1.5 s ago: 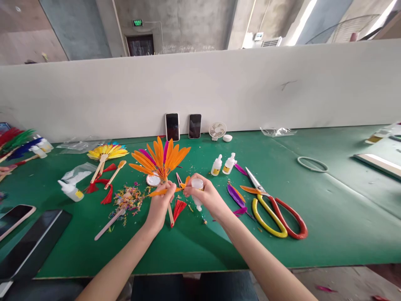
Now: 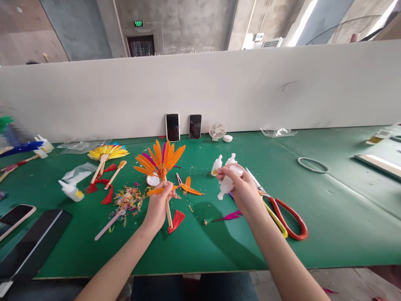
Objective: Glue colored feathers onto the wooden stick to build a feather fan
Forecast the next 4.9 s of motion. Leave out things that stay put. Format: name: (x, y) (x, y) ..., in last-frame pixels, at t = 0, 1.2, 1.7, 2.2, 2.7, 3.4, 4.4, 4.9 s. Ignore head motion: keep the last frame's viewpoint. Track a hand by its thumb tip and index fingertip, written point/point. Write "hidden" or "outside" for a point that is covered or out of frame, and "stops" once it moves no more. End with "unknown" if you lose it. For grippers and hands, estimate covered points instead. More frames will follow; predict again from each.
orange and purple feather fan: (162, 167) (159, 167) (160, 169) (163, 170) (166, 169) (167, 169) (168, 169) (171, 170)
white glue bottle with yellow label: (228, 181) (218, 176) (211, 169) (207, 169) (196, 173) (195, 170) (202, 170) (208, 169)
orange feather: (157, 191) (153, 191) (156, 192) (159, 192) (160, 192) (161, 192) (163, 192) (165, 192)
left hand: (175, 181)/(169, 194) (172, 181)/(166, 193) (175, 182)/(168, 193) (177, 183)/(170, 195) (180, 183)/(173, 194) (182, 186)/(172, 197) stops
right hand: (218, 169)/(217, 171) (208, 169)/(207, 169) (213, 165)/(208, 165) (205, 166)/(200, 165) (192, 172)/(192, 174) (191, 165)/(193, 171) (198, 170)/(198, 167) (208, 167)/(204, 167)

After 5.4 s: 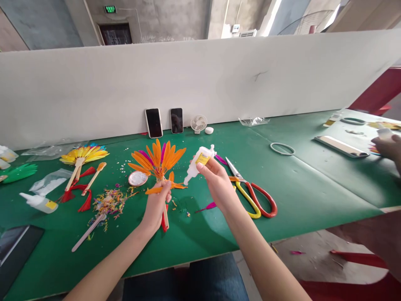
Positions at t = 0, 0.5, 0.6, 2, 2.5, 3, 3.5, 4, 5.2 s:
orange and purple feather fan: (159, 167) (164, 168) (164, 168) (165, 169) (165, 169) (164, 168) (158, 163) (151, 161) (151, 163)
white glue bottle with yellow label: (199, 162) (197, 166) (196, 165) (195, 167) (197, 167) (198, 168) (201, 170) (216, 171) (202, 179)
left hand: (175, 181)/(168, 192) (179, 181)/(173, 193) (179, 182)/(173, 195) (179, 184)/(174, 197) (179, 184)/(174, 197) (178, 184)/(173, 199) (174, 182)/(170, 197) (166, 178)/(163, 192) (168, 179)/(162, 195)
right hand: (196, 162)/(192, 159) (194, 166)/(190, 161) (194, 166)/(189, 162) (189, 167)/(190, 168) (192, 169)/(193, 167) (192, 172)/(194, 170) (195, 170)/(195, 167) (216, 161)/(214, 164) (195, 184)/(200, 185)

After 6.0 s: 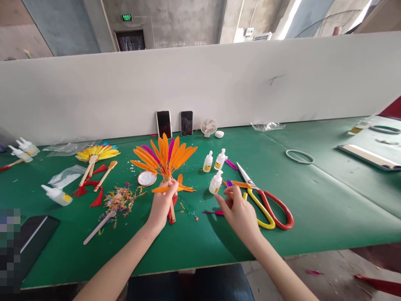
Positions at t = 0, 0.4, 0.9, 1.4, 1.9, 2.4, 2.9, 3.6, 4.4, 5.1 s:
orange and purple feather fan: (165, 164) (154, 159) (162, 164) (182, 166) (186, 165) (186, 166) (187, 166) (185, 167) (183, 168) (182, 168)
orange feather: (162, 190) (152, 187) (160, 194) (164, 200) (142, 179) (144, 174) (147, 170) (157, 162) (157, 165) (157, 167)
left hand: (179, 181)/(173, 195) (168, 176)/(163, 188) (177, 183)/(173, 196) (183, 191)/(174, 205) (161, 172)/(154, 182) (156, 166)/(150, 176) (157, 168)/(151, 174) (163, 160)/(158, 165) (161, 161)/(157, 165) (161, 164)/(152, 161)
right hand: (215, 194)/(223, 196) (188, 196)/(185, 202) (177, 176)/(172, 179) (180, 177)/(175, 181) (181, 176)/(180, 177) (181, 177)/(179, 177) (182, 178)/(179, 177) (179, 182)/(179, 179) (178, 183)/(178, 184) (177, 181)/(176, 183)

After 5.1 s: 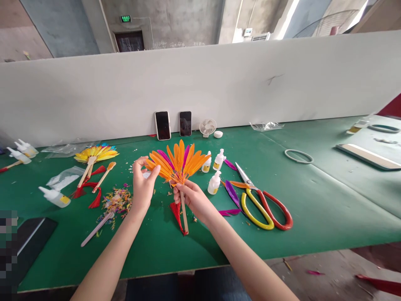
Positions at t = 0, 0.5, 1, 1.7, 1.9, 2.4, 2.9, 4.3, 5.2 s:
orange and purple feather fan: (180, 169) (180, 169) (180, 169) (180, 169) (180, 169) (179, 169) (180, 169) (169, 163) (164, 162)
left hand: (159, 165)/(150, 162) (153, 162)/(149, 167) (156, 162)/(149, 168) (161, 163)/(154, 166) (161, 163)/(154, 165) (161, 162)/(154, 164) (159, 162)/(153, 164) (177, 181)/(176, 181) (170, 177)/(168, 177)
right hand: (175, 183)/(174, 185) (175, 183)/(174, 186) (175, 182)/(173, 185) (176, 181)/(172, 185) (175, 181)/(172, 185) (174, 183)/(171, 185) (175, 188)/(175, 188) (173, 186)/(181, 192) (172, 185)/(169, 187)

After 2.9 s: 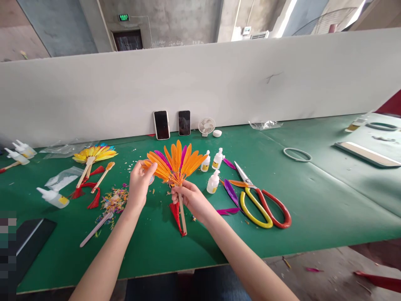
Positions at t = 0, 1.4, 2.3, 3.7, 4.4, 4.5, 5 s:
orange and purple feather fan: (178, 169) (167, 162) (162, 162) (151, 163) (156, 164) stops
orange feather: hidden hidden hidden (177, 176) (186, 167) stops
left hand: (157, 162)/(151, 164) (176, 181)/(174, 181) (168, 177)/(167, 177) (160, 179)/(158, 180) stops
right hand: (174, 188)/(173, 188) (171, 186)/(179, 191) (170, 185)/(167, 187) (189, 183)/(182, 178) (181, 177)/(186, 181) (180, 178)/(186, 182) (179, 179)/(184, 183)

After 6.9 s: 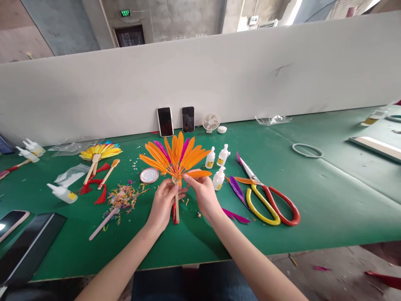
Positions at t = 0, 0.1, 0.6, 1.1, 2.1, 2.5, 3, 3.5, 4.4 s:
orange and purple feather fan: (176, 162) (176, 162) (177, 163) (177, 164) (178, 163) (172, 164) (162, 164) (185, 152) (188, 154)
orange feather: (198, 174) (198, 174) (196, 171) (196, 171) (195, 171) (190, 167) hidden hidden hidden
orange feather: (178, 182) (178, 182) (178, 182) (178, 182) (178, 182) (178, 182) (178, 182) (178, 182) (172, 173)
left hand: (183, 184)/(177, 183) (184, 184)/(177, 184) (183, 184)/(178, 184) (183, 185)/(179, 184) (183, 185)/(180, 185) (179, 182)/(176, 182) (175, 178)/(171, 182) (182, 188)/(177, 189) (166, 181)/(168, 182)
right hand: (184, 173)/(186, 176) (184, 174)/(186, 175) (181, 175)/(184, 176) (181, 176)/(184, 178) (181, 176)/(184, 179) (180, 176)/(182, 179) (171, 185)/(172, 182) (187, 175)/(187, 174) (188, 176)/(190, 176)

